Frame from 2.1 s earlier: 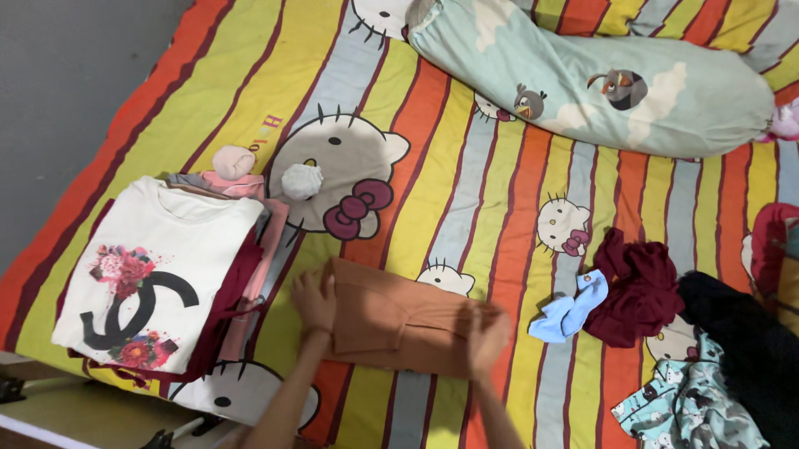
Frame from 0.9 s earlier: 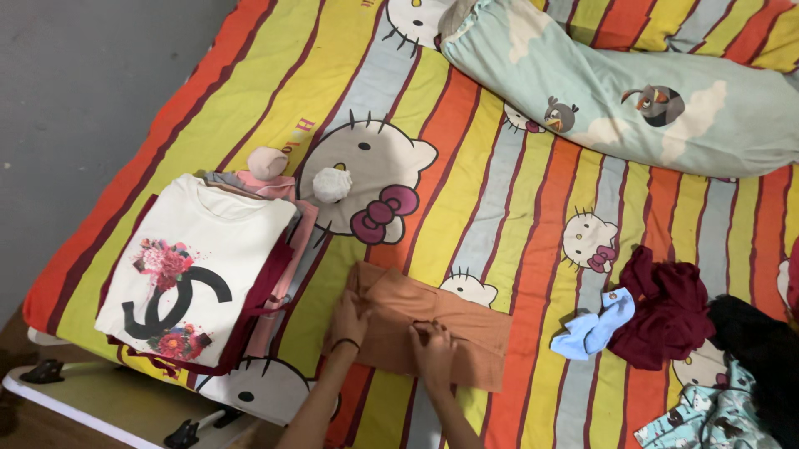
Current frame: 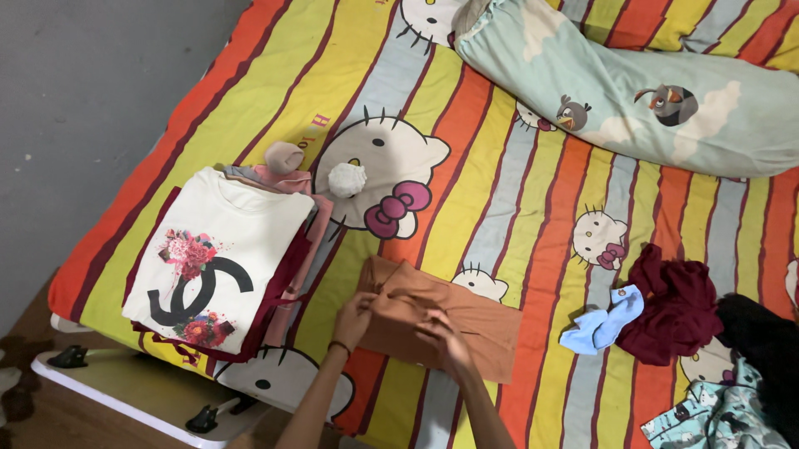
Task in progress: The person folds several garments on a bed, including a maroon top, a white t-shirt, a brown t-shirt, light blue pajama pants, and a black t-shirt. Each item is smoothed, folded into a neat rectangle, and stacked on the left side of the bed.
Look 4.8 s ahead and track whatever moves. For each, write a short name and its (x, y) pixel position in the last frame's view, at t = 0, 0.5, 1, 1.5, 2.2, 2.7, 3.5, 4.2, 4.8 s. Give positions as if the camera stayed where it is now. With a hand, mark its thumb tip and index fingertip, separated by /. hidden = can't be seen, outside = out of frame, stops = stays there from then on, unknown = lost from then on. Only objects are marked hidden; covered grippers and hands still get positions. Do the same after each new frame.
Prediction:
brown t-shirt with white lettering: (434, 321) (439, 323) (430, 323) (439, 321) (406, 309) (394, 306) (426, 344) (348, 292) (199, 260)
left hand: (371, 309)/(375, 296) (372, 316)/(376, 304) (385, 292)/(375, 284) (385, 267)/(370, 254) (384, 275)/(388, 273) (372, 279)/(361, 258) (388, 315)/(383, 319) (317, 240)/(320, 233) (152, 262)/(155, 271)
right hand: (431, 325)/(430, 315) (418, 338)/(418, 321) (472, 335)/(485, 314) (510, 331)/(516, 341) (411, 303)/(413, 306) (415, 317)/(422, 304) (411, 401)/(418, 384) (393, 286)/(406, 271) (227, 276)/(246, 247)

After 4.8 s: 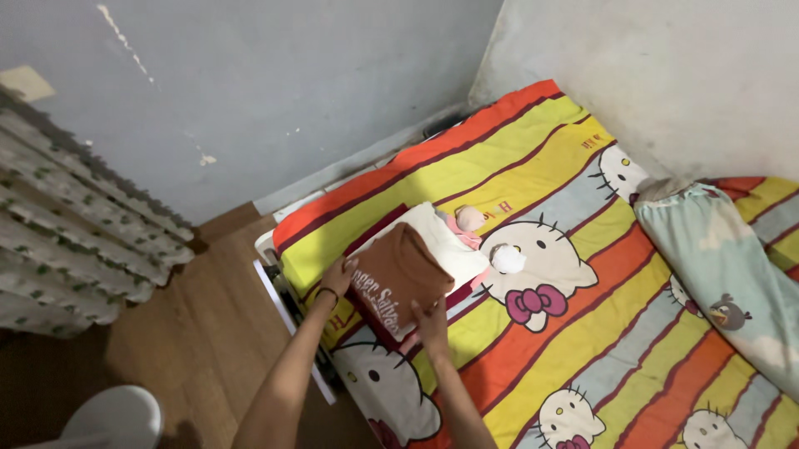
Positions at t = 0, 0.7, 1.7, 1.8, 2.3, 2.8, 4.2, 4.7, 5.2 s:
brown t-shirt with white lettering: (399, 279) (400, 276) (437, 330) stops
light blue cat-print pajama top: outside outside outside outside outside outside (692, 433) outside (750, 408)
left hand: (359, 259)/(349, 264) (416, 292)/(407, 256) (572, 414)/(580, 378) outside/(638, 420) outside outside outside/(772, 327) (774, 282)/outside outside
right hand: (415, 302)/(431, 287) (420, 295)/(429, 275) outside outside outside outside outside outside outside

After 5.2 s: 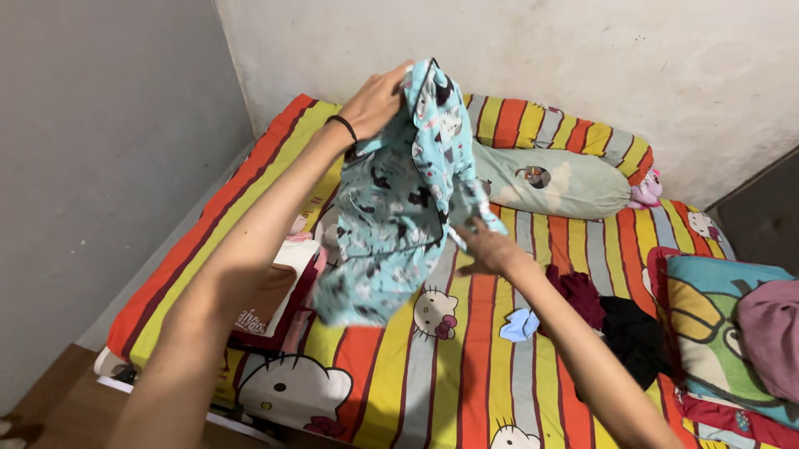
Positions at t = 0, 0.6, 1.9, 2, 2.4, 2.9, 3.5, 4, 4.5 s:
light blue cat-print pajama top: (402, 206) (421, 225) (505, 239) (505, 233) (519, 249) (483, 234) (462, 211) (494, 234) (493, 228)
left hand: (406, 88)/(411, 79) (436, 155)/(427, 152) (407, 213)/(412, 203) (421, 241)/(425, 211) (472, 262)/(477, 217) (407, 180)/(404, 167) (395, 173)/(397, 169) (446, 247)/(442, 233) (440, 231)/(420, 203)
right hand: (458, 278)/(457, 222) (504, 163)/(466, 187) (555, 168)/(559, 151) (543, 169)/(537, 157) (546, 158)/(541, 136) (555, 162)/(567, 151) (531, 148)/(543, 146) (557, 146)/(570, 144) (576, 177)/(588, 173)

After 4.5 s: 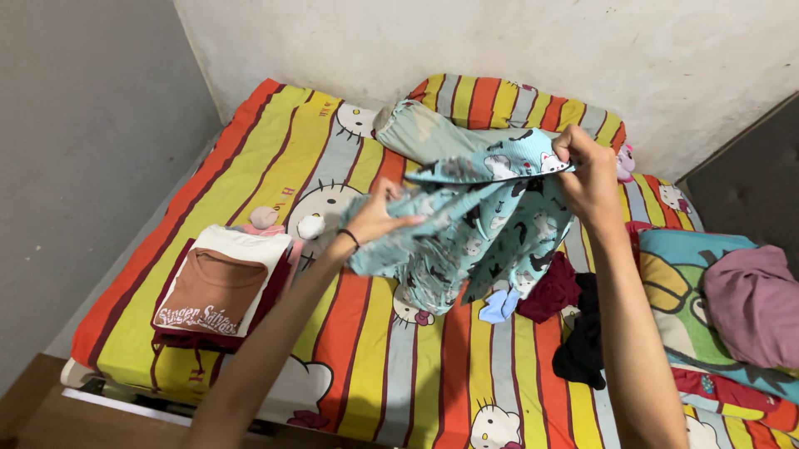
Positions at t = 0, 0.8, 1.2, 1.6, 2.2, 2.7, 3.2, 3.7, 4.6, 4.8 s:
light blue cat-print pajama top: (472, 218) (467, 221) (538, 246) (470, 252) (383, 291) (382, 300) (385, 296) (387, 295) (386, 305) (386, 303)
left hand: (420, 221)/(399, 193) (378, 163)/(373, 154) (468, 237)/(480, 221) (400, 233)/(400, 234) (316, 336)/(301, 341) (296, 355)/(289, 362) (289, 314)/(296, 309) (300, 323)/(291, 310) (281, 334)/(278, 331) (303, 307)/(299, 295)
right hand: (556, 165)/(568, 160) (565, 183)/(569, 157) (609, 177)/(604, 159) (485, 139)/(473, 127) (445, 312)/(468, 322) (464, 343)/(466, 343) (488, 335)/(481, 336) (467, 333)/(470, 345) (482, 343)/(490, 346) (425, 322)/(428, 318)

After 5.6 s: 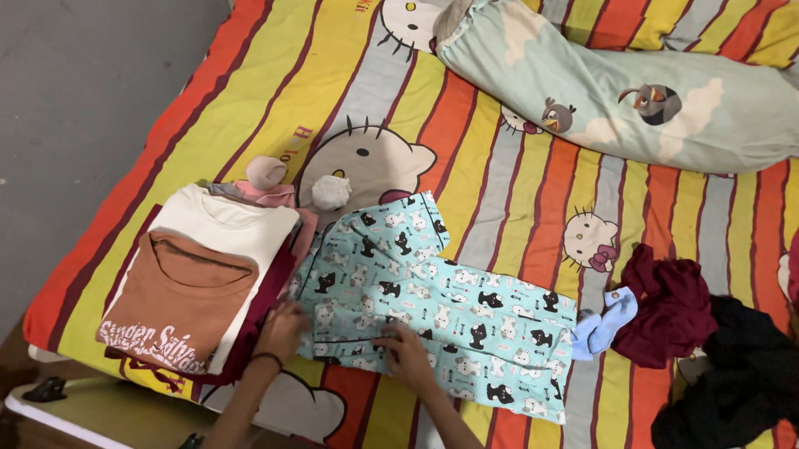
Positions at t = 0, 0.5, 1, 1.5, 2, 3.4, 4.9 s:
light blue cat-print pajama top: (427, 314) (425, 314) (433, 314) (425, 321) (429, 321) (429, 326) (373, 311)
left hand: (299, 326)/(306, 326) (372, 222)/(362, 199) (362, 214)/(369, 201) (346, 255)/(327, 244) (336, 257)/(330, 253) (347, 280)/(328, 238) (356, 294)/(372, 279)
right hand: (392, 349)/(379, 342) (506, 317)/(498, 277) (553, 335)/(533, 305) (535, 323)/(537, 311) (394, 263)/(398, 258) (519, 356)/(526, 338) (409, 309)/(419, 315)

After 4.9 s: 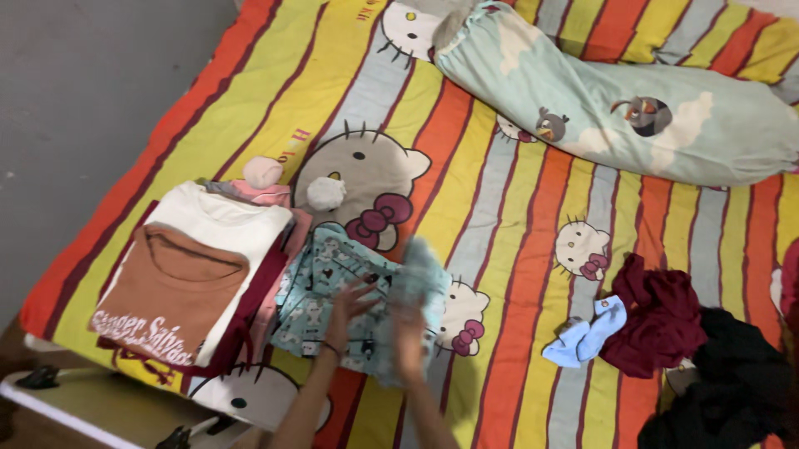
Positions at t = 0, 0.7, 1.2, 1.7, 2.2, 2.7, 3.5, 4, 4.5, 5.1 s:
light blue cat-print pajama top: (362, 306) (372, 307) (407, 245) (412, 351) (419, 349) (412, 350) (418, 352) (343, 314) (188, 270) (181, 263)
left hand: (346, 288)/(363, 275) (315, 288)/(308, 266) (356, 292)/(367, 268) (366, 334)/(361, 323) (403, 317)/(384, 285) (405, 330)/(393, 309) (394, 316)/(363, 301) (300, 284)/(294, 257) (114, 282)/(104, 284) (169, 308)/(148, 285)
right hand: (397, 305)/(408, 312) (418, 313)/(420, 311) (419, 300)/(401, 271) (428, 405)/(434, 388) (442, 331)/(445, 328) (430, 339)/(460, 326) (472, 355)/(483, 357) (390, 318)/(391, 310) (204, 302)/(240, 283) (159, 323)/(161, 284)

